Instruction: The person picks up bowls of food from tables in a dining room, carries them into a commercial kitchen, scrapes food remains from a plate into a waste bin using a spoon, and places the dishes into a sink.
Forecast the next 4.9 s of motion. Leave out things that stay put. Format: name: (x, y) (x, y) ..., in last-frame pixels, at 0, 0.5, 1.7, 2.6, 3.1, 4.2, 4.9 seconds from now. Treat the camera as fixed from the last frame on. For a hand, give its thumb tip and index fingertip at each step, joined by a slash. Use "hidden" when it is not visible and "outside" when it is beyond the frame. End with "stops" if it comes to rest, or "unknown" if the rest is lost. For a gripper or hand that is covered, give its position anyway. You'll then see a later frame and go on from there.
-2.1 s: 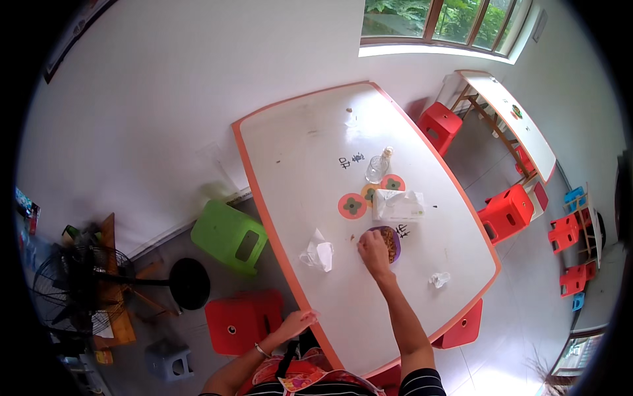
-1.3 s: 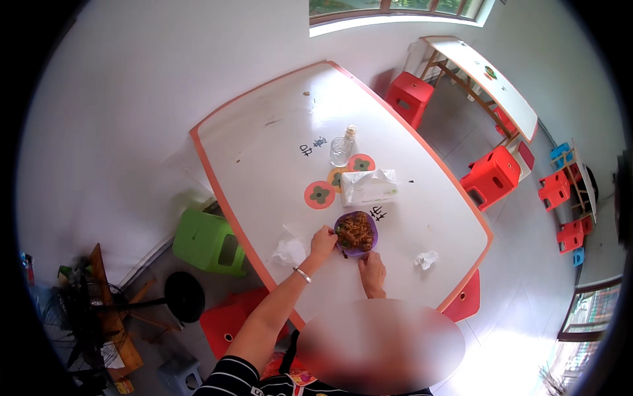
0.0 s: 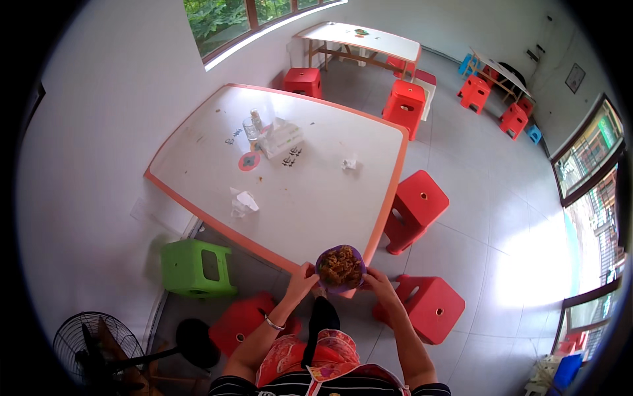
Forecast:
purple bowl of meat leftovers: (340, 268) (405, 359) (502, 361) (521, 258) (497, 191) (419, 109) (356, 82)
left hand: (318, 276)/(318, 273) (378, 343)/(383, 343) (495, 353)/(493, 353) (525, 266)/(521, 260) (493, 201)/(491, 195) (421, 123)/(412, 120) (360, 99)/(349, 100)
right hand: (364, 275)/(357, 272) (414, 361)/(409, 354) (498, 363)/(493, 358) (512, 247)/(504, 249) (498, 198)/(493, 201) (418, 107)/(414, 111) (343, 79)/(344, 84)

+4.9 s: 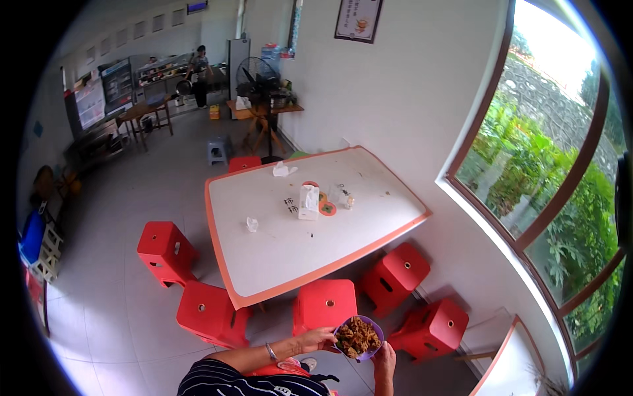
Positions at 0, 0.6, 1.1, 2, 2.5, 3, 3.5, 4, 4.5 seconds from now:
purple bowl of meat leftovers: (358, 338) (358, 278) (361, 248) (381, 239) (413, 306) (440, 379) outside outside outside
small brown food scrap: (386, 193) (386, 193) (386, 193) (393, 216) hidden hidden hidden hidden hidden
left hand: (336, 340)/(347, 332) (341, 287)/(343, 281) (353, 258)/(352, 252) (374, 246)/(374, 241) (399, 306)/(406, 301) (430, 373)/(436, 373) (458, 394)/(460, 395) outside outside
right hand: (386, 342)/(379, 341) (390, 270)/(388, 271) (385, 212)/(386, 214) (396, 228)/(391, 224) (441, 323)/(438, 322) outside outside outside outside

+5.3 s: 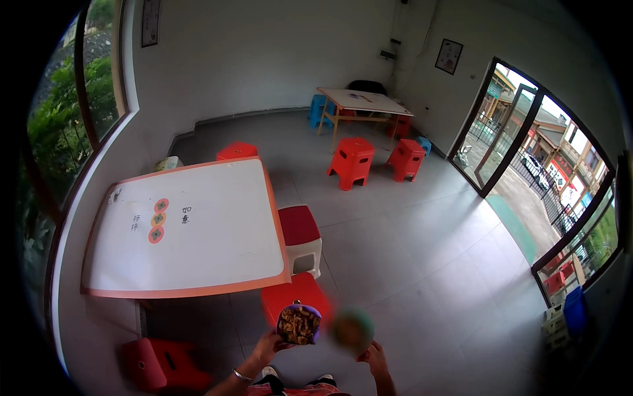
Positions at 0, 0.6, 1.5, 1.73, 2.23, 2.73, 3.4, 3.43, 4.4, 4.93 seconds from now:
purple bowl of meat leftovers: (299, 324) (402, 305) (434, 244) (430, 215) (423, 181) (412, 151) (392, 127) (391, 126) (367, 112) (364, 110)
green bowl of leftovers: (350, 332) (440, 323) (464, 246) (456, 217) (444, 179) (428, 152) (407, 125) (405, 124) (380, 116) (380, 112)
left hand: (282, 339)/(288, 331) (377, 317)/(382, 309) (419, 256)/(419, 254) (415, 228)/(415, 225) (414, 193)/(413, 191) (406, 163)/(405, 162) (387, 137)/(386, 137) (386, 136)/(385, 136) (362, 121)/(360, 121) (359, 119)/(357, 119)
right hand: (366, 342)/(359, 344) (435, 342)/(426, 343) (460, 272)/(455, 274) (453, 243)/(448, 242) (444, 203)/(441, 203) (430, 172)/(427, 173) (409, 141)/(407, 143) (409, 140)/(406, 142) (382, 129)/(381, 130) (406, 128)/(408, 124)

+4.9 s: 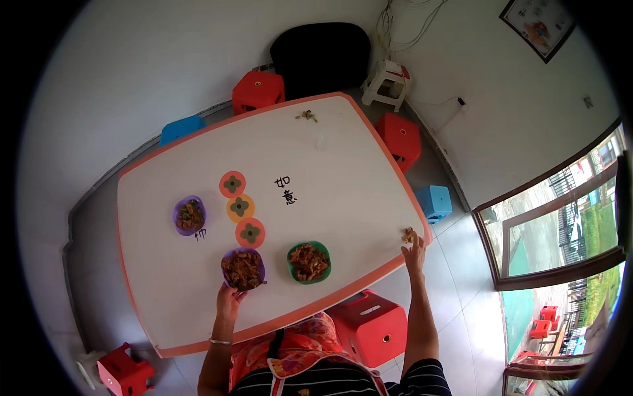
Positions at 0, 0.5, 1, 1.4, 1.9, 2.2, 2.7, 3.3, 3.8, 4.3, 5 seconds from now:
purple bowl for green pepper dish: (189, 215) (189, 215) (189, 215) (189, 215) (189, 215) (189, 215) (189, 215) (189, 215) (189, 215) (186, 211) (211, 229)
clump of brown food scraps: (408, 235) (404, 234) (352, 240) (302, 253) hidden hidden hidden hidden hidden hidden hidden
green vegetable scraps: (308, 116) (308, 116) (308, 116) (308, 116) (308, 116) (308, 116) (308, 116) (308, 116) (297, 115) (197, 182) hidden
left hand: (235, 289)/(234, 276) (244, 293)/(237, 283) (234, 296)/(231, 287) (229, 294)/(227, 286) (215, 284)/(214, 278) (216, 285)/(215, 278) (213, 284)/(212, 278) (207, 288)/(206, 283) (182, 266)/(182, 262) (192, 231)/(190, 230) (210, 246)/(208, 241)
right hand: (403, 249)/(413, 233) (405, 240)/(404, 236) (361, 245)/(360, 237) (323, 264)/(318, 255) (419, 236)/(423, 234) (406, 232)/(407, 231) (326, 251)/(324, 245) (315, 118)/(320, 111) (306, 126)/(307, 124) (220, 187)/(216, 186) (246, 217)/(248, 220)

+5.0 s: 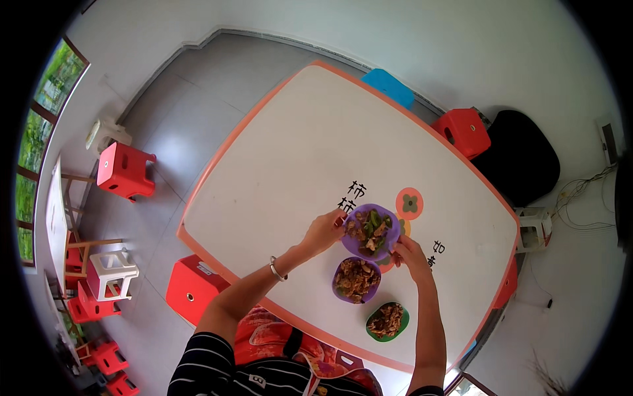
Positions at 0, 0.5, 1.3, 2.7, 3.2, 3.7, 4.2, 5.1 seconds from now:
purple bowl for green pepper dish: (371, 232) (381, 268) (379, 281) (392, 263) (307, 239) (292, 238) stops
left hand: (343, 228)/(345, 221) (354, 256)/(359, 247) (349, 257)/(361, 254) (346, 254)/(356, 248) (288, 238)/(292, 233) (284, 255)/(282, 246) (332, 279)/(328, 270) (317, 278)/(322, 275)
right hand: (395, 245)/(391, 246) (396, 285)/(394, 281) (395, 294)/(393, 286) (397, 281)/(393, 277) (378, 306)/(384, 295) (378, 300)/(387, 294) (412, 328)/(411, 325) (391, 326)/(390, 323)

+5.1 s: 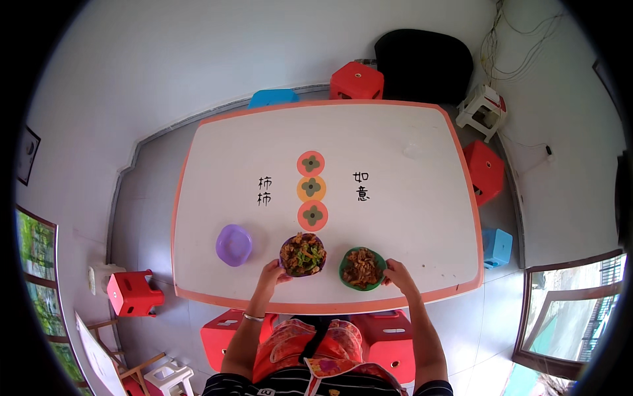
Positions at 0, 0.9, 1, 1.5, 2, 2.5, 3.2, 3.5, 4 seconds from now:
purple bowl of meat leftovers: (303, 254) (349, 378) (353, 388) outside outside outside outside outside outside
green bowl of leftovers: (362, 268) outside outside outside outside outside outside outside outside
left hand: (284, 269)/(288, 264) (323, 367)/(333, 360) (329, 376)/(339, 369) outside outside outside outside outside outside
right hand: (384, 272)/(382, 270) outside outside outside outside outside outside outside outside

